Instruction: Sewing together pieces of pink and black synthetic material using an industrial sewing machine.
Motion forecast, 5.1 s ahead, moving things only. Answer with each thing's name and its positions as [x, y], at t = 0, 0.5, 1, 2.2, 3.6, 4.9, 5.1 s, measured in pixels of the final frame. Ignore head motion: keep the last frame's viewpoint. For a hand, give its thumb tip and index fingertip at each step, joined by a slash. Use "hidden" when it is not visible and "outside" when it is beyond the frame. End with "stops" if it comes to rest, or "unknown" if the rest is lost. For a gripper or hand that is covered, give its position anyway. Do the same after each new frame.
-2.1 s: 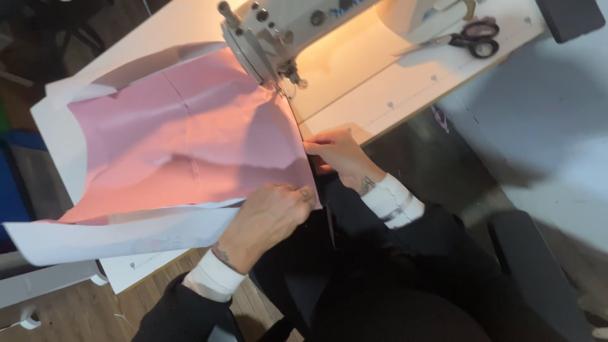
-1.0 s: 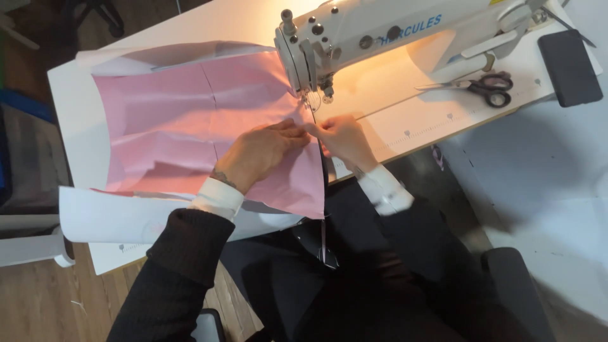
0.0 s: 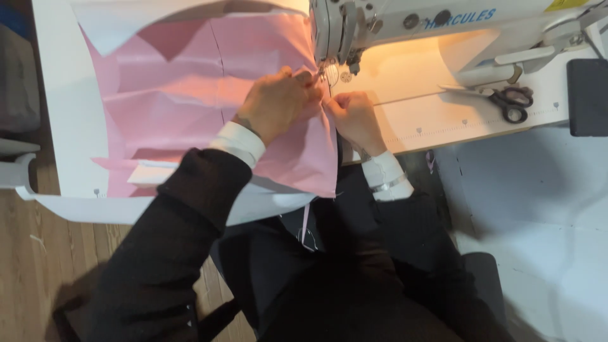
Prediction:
pink synthetic fabric piece with white and black layers: [219, 109] [216, 109] [222, 112] [217, 116] [219, 104] [244, 93] [253, 94]
left hand: [304, 112]/[307, 108] [298, 109]/[312, 98] [312, 109]/[316, 98] [301, 107]/[309, 97] [305, 94]/[313, 82] [307, 19]/[308, 14] [307, 22]/[306, 17]
right hand: [326, 103]/[329, 116] [323, 107]/[334, 120] [327, 107]/[333, 130] [324, 123]/[324, 126] [324, 106]/[325, 110] [324, 100]/[321, 95] [329, 98]/[323, 85]

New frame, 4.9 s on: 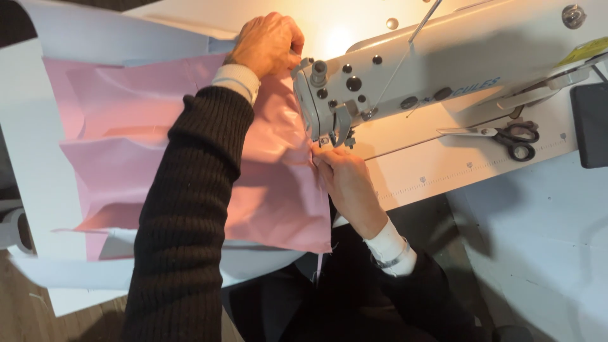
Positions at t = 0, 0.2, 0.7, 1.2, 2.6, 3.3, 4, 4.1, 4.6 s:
pink synthetic fabric piece with white and black layers: [228, 157] [238, 157] [175, 151] [237, 158] [204, 162] [205, 162] [202, 161] [203, 161] [208, 156]
left hand: [291, 62]/[291, 57] [291, 66]/[290, 60] [292, 62]/[291, 60] [294, 64]/[288, 51] [328, 253]/[322, 239] [322, 261]/[325, 248] [324, 256]/[327, 237] [327, 253]/[328, 238] [323, 242]/[321, 223]
right hand: [316, 163]/[313, 156] [321, 160]/[315, 146] [322, 158]/[313, 148] [324, 169]/[323, 156] [325, 211]/[320, 202] [318, 220]/[311, 223] [327, 207]/[324, 227] [324, 208]/[323, 228] [330, 204]/[324, 220]

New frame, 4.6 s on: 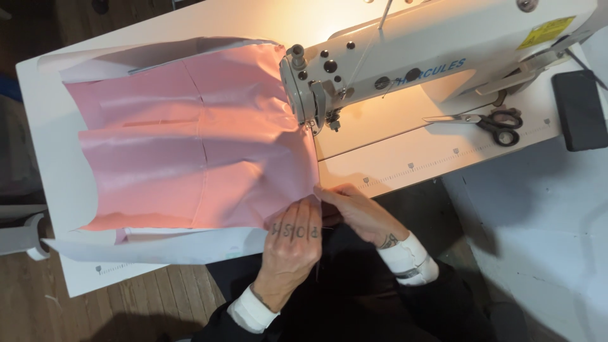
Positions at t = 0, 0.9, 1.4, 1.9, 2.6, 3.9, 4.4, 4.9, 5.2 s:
pink synthetic fabric piece with white and black layers: [201, 141] [198, 153] [199, 148] [228, 148] [175, 150] [192, 132] [190, 138] [187, 136] [191, 139]
left hand: [310, 219]/[308, 200] [316, 221]/[307, 197] [318, 198]/[302, 190] [274, 61]/[275, 46] [284, 58]/[277, 49] [295, 181]/[293, 172] [288, 178]/[291, 170] [283, 187]/[295, 178] [287, 196]/[293, 188]
right hand: [320, 187]/[314, 204] [321, 148]/[305, 145] [320, 150]/[302, 141] [330, 149]/[309, 139] [326, 150]/[306, 141] [325, 168]/[320, 160] [317, 191]/[313, 174] [314, 192]/[318, 180] [318, 199]/[309, 192]

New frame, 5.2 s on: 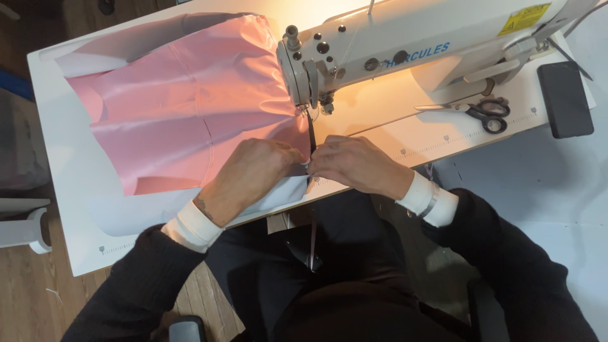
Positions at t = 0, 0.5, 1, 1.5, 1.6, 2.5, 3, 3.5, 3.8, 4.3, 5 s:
pink synthetic fabric piece with white and black layers: [201, 112] [197, 111] [199, 114] [193, 124] [195, 127] [195, 124] [201, 129] [203, 129] [193, 128] [195, 133] [196, 138]
left hand: [292, 172]/[297, 165] [301, 183]/[302, 174] [307, 183]/[303, 171] [299, 193]/[293, 176] [296, 191]/[289, 175] [294, 182]/[285, 166] [290, 185]/[282, 167] [287, 183]/[281, 166] [296, 186]/[286, 168] [306, 190]/[294, 172] [310, 183]/[303, 172]
right hand: [321, 177]/[313, 170] [321, 173]/[311, 169] [321, 173]/[314, 167] [323, 118]/[299, 117] [325, 120]/[303, 119] [317, 127]/[299, 123] [322, 127]/[309, 125] [326, 124]/[308, 116] [315, 130]/[292, 129] [325, 130]/[301, 129] [325, 126]/[302, 128]

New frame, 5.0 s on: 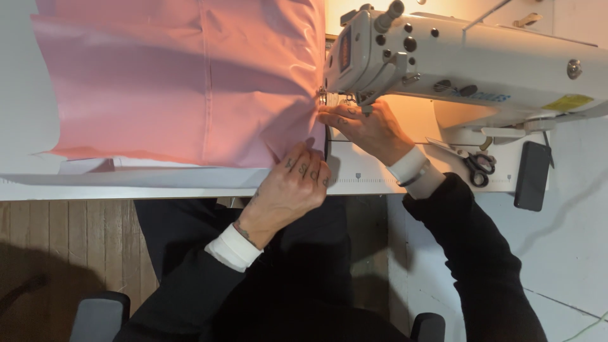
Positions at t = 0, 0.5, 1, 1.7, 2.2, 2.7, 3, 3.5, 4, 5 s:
pink synthetic fabric piece with white and black layers: [204, 81] [204, 62] [208, 57] [223, 56] [227, 48] [228, 54] [237, 48] [271, 58] [281, 61] [237, 52]
left hand: [317, 178]/[314, 164] [316, 176]/[316, 163] [314, 177]/[315, 158] [316, 166]/[320, 157] [323, 159]/[325, 149] [324, 161]/[328, 149] [309, 159]/[315, 148] [328, 167]/[325, 161] [327, 165]/[325, 161] [337, 170]/[339, 152]
right hand: [344, 123]/[321, 117] [340, 134]/[321, 123] [339, 138]/[322, 126] [349, 144]/[333, 138] [352, 142]/[332, 139] [340, 144]/[333, 143] [339, 142]/[337, 137] [337, 150]/[333, 142] [332, 151]/[332, 142] [334, 144]/[337, 155]

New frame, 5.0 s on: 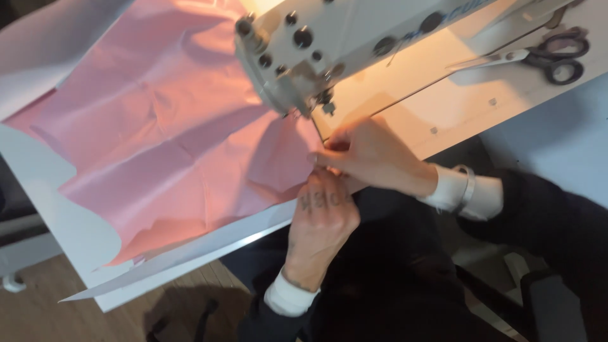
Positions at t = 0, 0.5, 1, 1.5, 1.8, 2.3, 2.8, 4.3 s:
pink synthetic fabric piece with white and black layers: [171, 141] [166, 157] [176, 162] [162, 144] [159, 143] [154, 89] [127, 91] [116, 69]
left hand: [330, 184]/[322, 165] [326, 192]/[318, 178] [312, 199]/[314, 187] [318, 184]/[311, 168] [313, 195]/[314, 179] [272, 61]/[278, 46] [257, 21]/[253, 17] [249, 23]/[253, 5]
right hand: [319, 153]/[332, 158] [303, 137]/[322, 139] [308, 137]/[315, 151] [307, 145]/[320, 160] [312, 156]/[326, 174] [318, 143]/[318, 162] [315, 157]/[326, 166] [299, 115]/[301, 119]

